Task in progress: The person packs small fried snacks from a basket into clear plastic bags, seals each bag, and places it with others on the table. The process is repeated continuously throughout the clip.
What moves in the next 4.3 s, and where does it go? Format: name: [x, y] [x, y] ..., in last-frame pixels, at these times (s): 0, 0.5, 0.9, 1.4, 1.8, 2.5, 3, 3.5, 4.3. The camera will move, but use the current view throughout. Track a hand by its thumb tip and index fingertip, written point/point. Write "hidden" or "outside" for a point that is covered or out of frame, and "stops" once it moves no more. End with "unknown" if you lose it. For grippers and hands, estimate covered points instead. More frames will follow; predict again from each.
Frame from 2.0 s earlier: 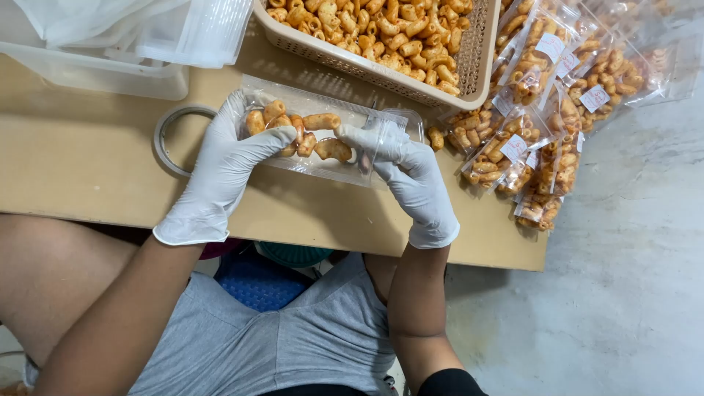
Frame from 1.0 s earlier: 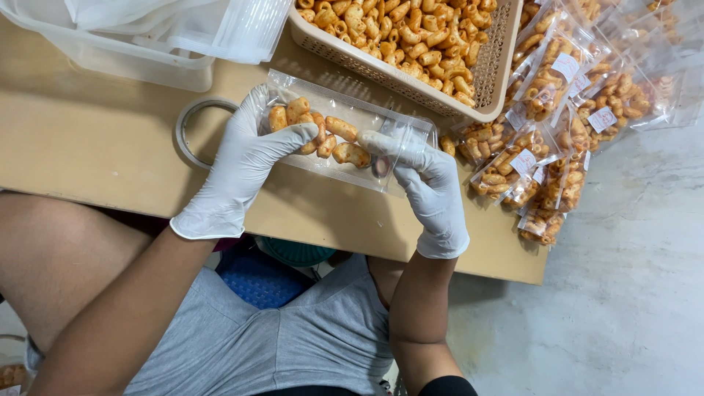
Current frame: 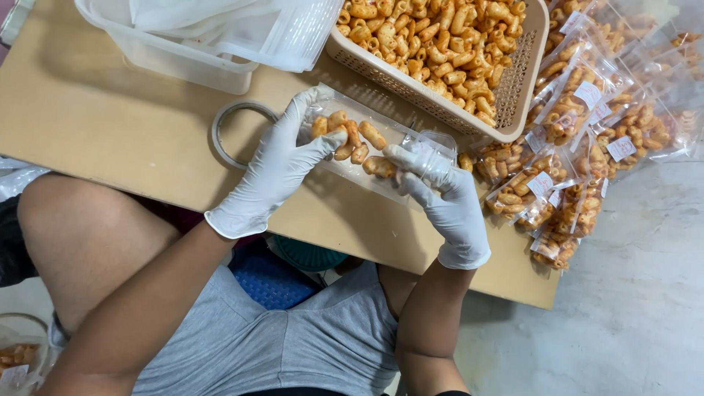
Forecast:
clear plastic zip bag being filled with snacks: [368, 145] [378, 147] [367, 167] [366, 160] [364, 172] [366, 169] [351, 173] [364, 172] [355, 137]
left hand: [342, 130]/[326, 91] [365, 163]/[319, 62] [356, 182]/[358, 128] [360, 177]/[353, 120] [355, 188]/[352, 141] [359, 186]/[354, 128] [349, 185]/[354, 141] [364, 192]/[370, 146] [369, 166]/[350, 103]
right hand: [391, 171]/[391, 152] [392, 178]/[389, 160] [389, 178]/[382, 157] [396, 164]/[401, 153] [381, 184]/[375, 169] [387, 182]/[381, 161] [358, 182]/[339, 153] [375, 191]/[371, 171] [426, 74]/[423, 95]

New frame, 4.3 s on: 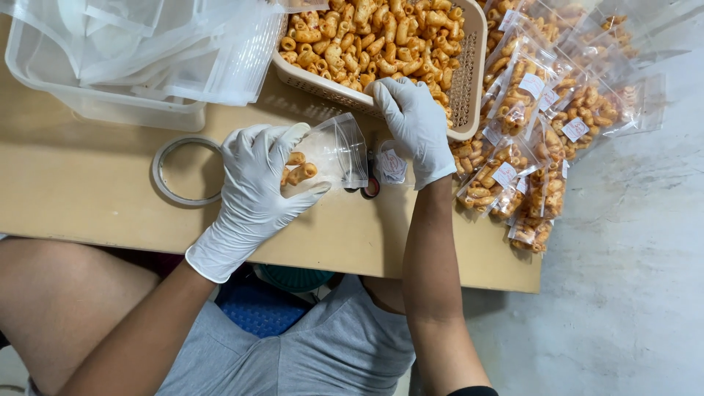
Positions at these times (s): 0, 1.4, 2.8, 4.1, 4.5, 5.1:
orange fried macaroni snack piece: hidden [372, 153] [311, 149] [316, 155] [316, 157] [320, 159]
orange fried macaroni snack piece: hidden hidden hidden [431, 108] [410, 156] [414, 149]
left hand: [332, 184]/[303, 126] [331, 186]/[304, 129] [330, 181]/[294, 121] [330, 190]/[301, 130] [330, 194]/[306, 137] [339, 195]/[323, 139]
right hand: [373, 88]/[377, 107] [371, 153]/[358, 130] [336, 75]/[346, 90] [431, 120]/[424, 92] [409, 128]/[396, 123] [399, 147]/[401, 124]

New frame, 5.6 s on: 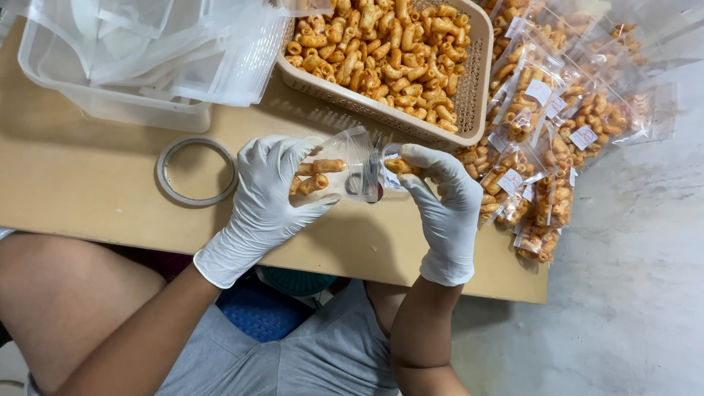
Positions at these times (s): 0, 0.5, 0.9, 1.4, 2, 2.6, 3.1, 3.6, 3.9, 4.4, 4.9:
orange fried macaroni snack piece: [400, 166] [368, 181] [342, 179] hidden hidden hidden hidden hidden hidden hidden hidden
left hand: [334, 199]/[318, 151] [336, 208]/[326, 158] [338, 208]/[321, 155] [336, 205]/[321, 149] [333, 213]/[323, 149] [328, 206]/[314, 134] [326, 211]/[318, 153] [338, 204]/[314, 145] [339, 200]/[313, 141] [333, 193]/[313, 149] [332, 198]/[304, 161]
right hand: [396, 172]/[409, 147] [366, 187]/[370, 165] [367, 186]/[359, 171] [348, 192]/[355, 173] [343, 193]/[334, 170] [354, 191]/[345, 168] [341, 198]/[326, 176] [362, 183]/[344, 171] [363, 180]/[343, 169] [354, 186]/[336, 164] [360, 180]/[340, 157]

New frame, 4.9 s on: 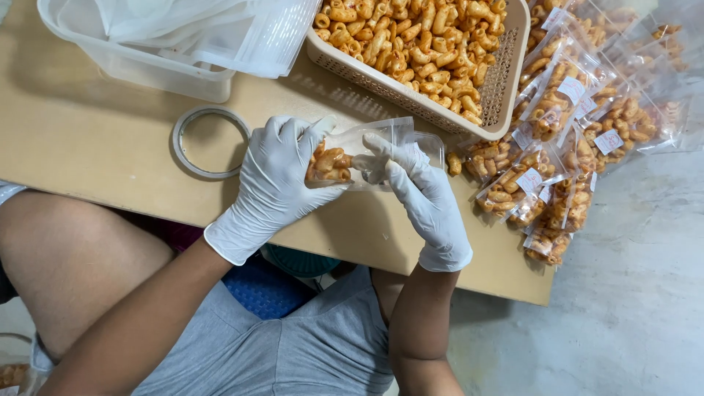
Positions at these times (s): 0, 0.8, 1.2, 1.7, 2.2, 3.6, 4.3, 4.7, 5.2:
clear plastic zip bag being filled with snacks: [343, 157] [340, 158] [333, 144] [331, 133] [333, 135] [346, 168] stops
orange fried macaroni snack piece: hidden hidden hidden hidden hidden [359, 158] [347, 171] [350, 158] [346, 158]
left hand: [349, 180]/[324, 139] [361, 196]/[347, 124] [348, 170]/[332, 112] [349, 161]/[321, 97] [352, 165]/[325, 95] [353, 186]/[350, 140] [350, 187]/[337, 131] [353, 190]/[343, 136] [352, 186]/[347, 130]
right hand: [381, 164]/[363, 138] [369, 171]/[365, 167] [385, 141]/[376, 135] [392, 49]/[399, 85] [399, 60]/[399, 43] [368, 169]/[376, 154] [376, 173]/[369, 181] [379, 179]/[354, 166] [382, 179]/[366, 165]

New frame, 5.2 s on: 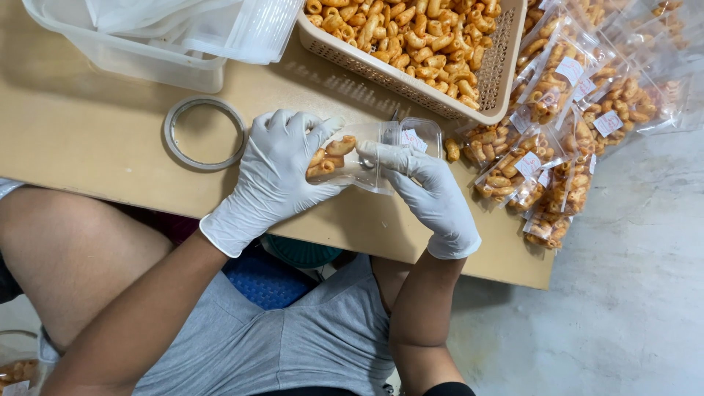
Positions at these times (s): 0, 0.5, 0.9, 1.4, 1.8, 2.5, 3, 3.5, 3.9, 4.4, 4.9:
clear plastic zip bag being filled with snacks: [339, 155] [342, 159] [357, 148] [349, 143] [350, 140] [348, 134] [346, 139] [347, 135] [346, 135] [348, 165] [341, 135]
left hand: [350, 175]/[343, 117] [344, 172]/[340, 128] [334, 159]/[327, 119] [292, 103]/[292, 99] [332, 145]/[312, 110] [327, 131]/[295, 89] [334, 149]/[303, 97] [337, 154]/[297, 92] [331, 151]/[299, 100] [365, 207]/[346, 109] [351, 167]/[315, 116]
right hand: [379, 166]/[363, 152] [373, 171]/[350, 153] [412, 149]/[389, 138] [377, 187]/[376, 166] [377, 168]/[380, 151] [373, 157]/[370, 132] [365, 170]/[358, 143] [375, 158]/[367, 133] [369, 165]/[360, 144] [374, 177]/[357, 176] [430, 77]/[414, 70]

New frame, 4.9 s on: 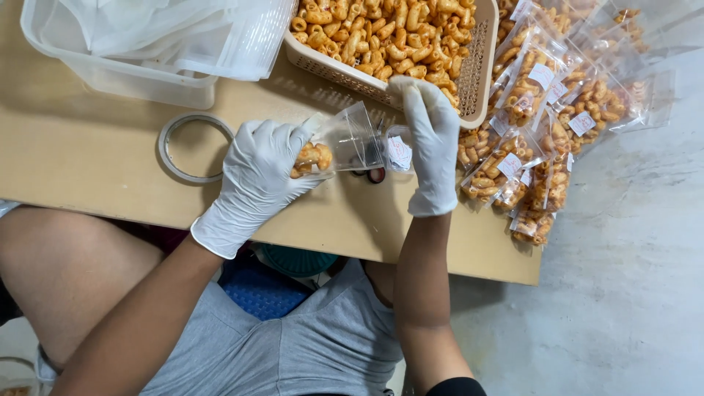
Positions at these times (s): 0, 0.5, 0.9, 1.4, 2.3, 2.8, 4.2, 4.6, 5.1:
clear plastic zip bag being filled with snacks: [328, 146] [330, 142] [324, 136] [325, 137] [327, 139] [328, 153] [321, 136] [324, 139] [328, 175]
orange fried macaroni snack piece: hidden hidden hidden [351, 52] [385, 84] [357, 142] [312, 134] [316, 138] hidden
orange fried macaroni snack piece: hidden hidden hidden hidden hidden hidden [363, 32] [378, 85] [383, 150]
left hand: [338, 176]/[302, 129] [338, 165]/[310, 108] [335, 161]/[305, 98] [337, 165]/[308, 99] [335, 166]/[311, 104] [328, 179]/[319, 126] [329, 169]/[307, 105] [326, 175]/[310, 110] [327, 201]/[348, 173]
right hand: [408, 89]/[393, 82] [317, 36]/[323, 58] [319, 40]/[347, 68] [339, 52]/[337, 45] [390, 80]/[389, 71] [370, 137]/[360, 113] [353, 40]/[354, 14] [377, 80]/[380, 62] [381, 153]/[385, 133]

